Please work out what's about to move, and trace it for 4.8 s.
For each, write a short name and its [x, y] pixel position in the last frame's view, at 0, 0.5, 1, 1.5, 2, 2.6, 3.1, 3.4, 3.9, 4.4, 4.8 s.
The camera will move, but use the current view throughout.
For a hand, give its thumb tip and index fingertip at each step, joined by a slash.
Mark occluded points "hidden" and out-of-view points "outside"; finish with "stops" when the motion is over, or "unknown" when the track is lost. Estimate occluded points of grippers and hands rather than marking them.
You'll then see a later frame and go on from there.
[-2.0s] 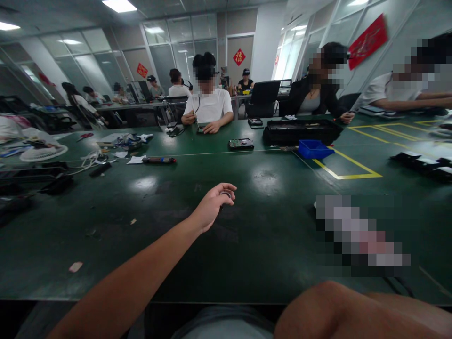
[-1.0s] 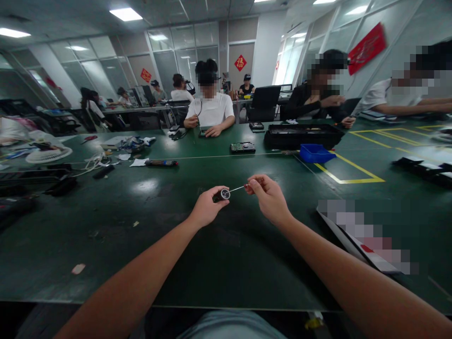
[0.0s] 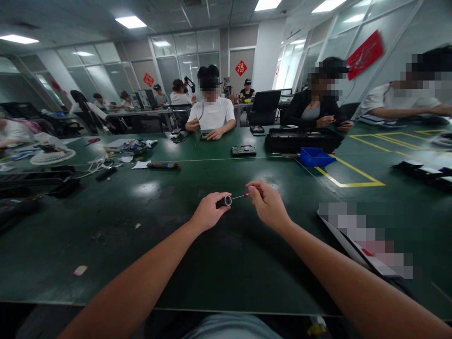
right hand: [250, 188]/[246, 190] [251, 188]/[247, 186] [252, 184]/[248, 188] [256, 180]/[254, 187] [253, 183]/[250, 187] [248, 192]/[245, 194] [249, 189]/[244, 190] [251, 185]/[247, 189] [257, 180]/[255, 186] [254, 183]/[251, 188] [249, 188]/[247, 192]

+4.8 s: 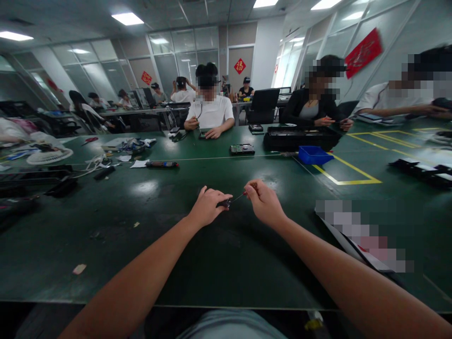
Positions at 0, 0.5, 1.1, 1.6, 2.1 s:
black cylindrical device with silver rim: [224, 202] [219, 197] [230, 206] [209, 194] [189, 182]
left hand: [226, 208]/[232, 197] [225, 201]/[225, 191] [235, 207]/[236, 203] [236, 210]/[236, 209] [190, 174]/[195, 173]

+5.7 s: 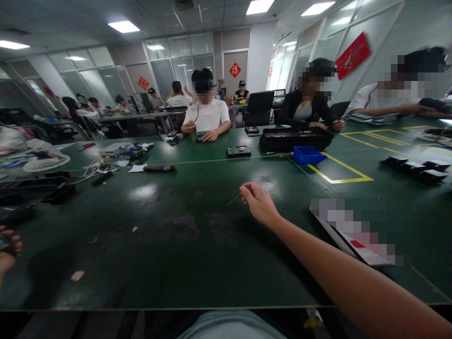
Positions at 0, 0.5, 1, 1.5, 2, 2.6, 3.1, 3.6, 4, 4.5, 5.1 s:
black cylindrical device with silver rim: hidden [83, 205] [199, 196] [223, 207] [215, 197] [218, 200] stops
right hand: [242, 188]/[240, 192] [241, 188]/[239, 194] [241, 187]/[241, 195] [241, 188]/[241, 195] [248, 184]/[245, 184] [245, 186]/[242, 187] [240, 188]/[246, 197] [239, 194]/[239, 195] [244, 190]/[239, 188] [242, 189]/[243, 187] [248, 180]/[246, 189]

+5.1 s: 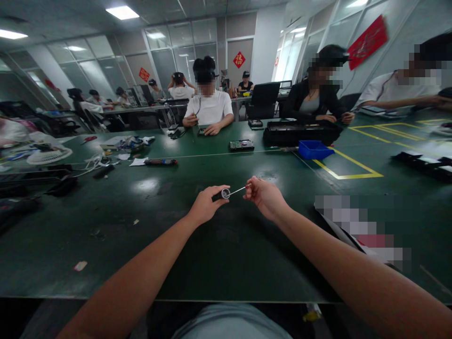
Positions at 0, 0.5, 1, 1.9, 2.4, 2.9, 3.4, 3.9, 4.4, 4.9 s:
black cylindrical device with silver rim: [222, 195] [222, 195] [222, 196] [221, 195] [220, 195] [221, 195] [223, 197] [222, 197] [222, 197] [212, 185]
right hand: [251, 174]/[249, 183] [251, 177]/[249, 182] [251, 176]/[249, 182] [243, 185]/[244, 186] [247, 182]/[241, 184] [247, 182]/[244, 182] [255, 172]/[252, 180] [252, 177]/[250, 182] [248, 181]/[246, 185] [249, 180]/[247, 183]

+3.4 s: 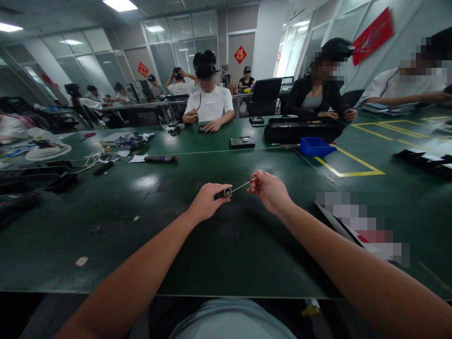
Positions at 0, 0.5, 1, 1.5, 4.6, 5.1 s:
black cylindrical device with silver rim: [223, 194] [223, 194] [222, 194] [212, 181] hidden hidden
left hand: [229, 199]/[233, 186] [229, 199]/[231, 187] [227, 200]/[230, 189] [220, 181]/[217, 179] unknown
right hand: [256, 169]/[253, 177] [253, 173]/[250, 179] stops

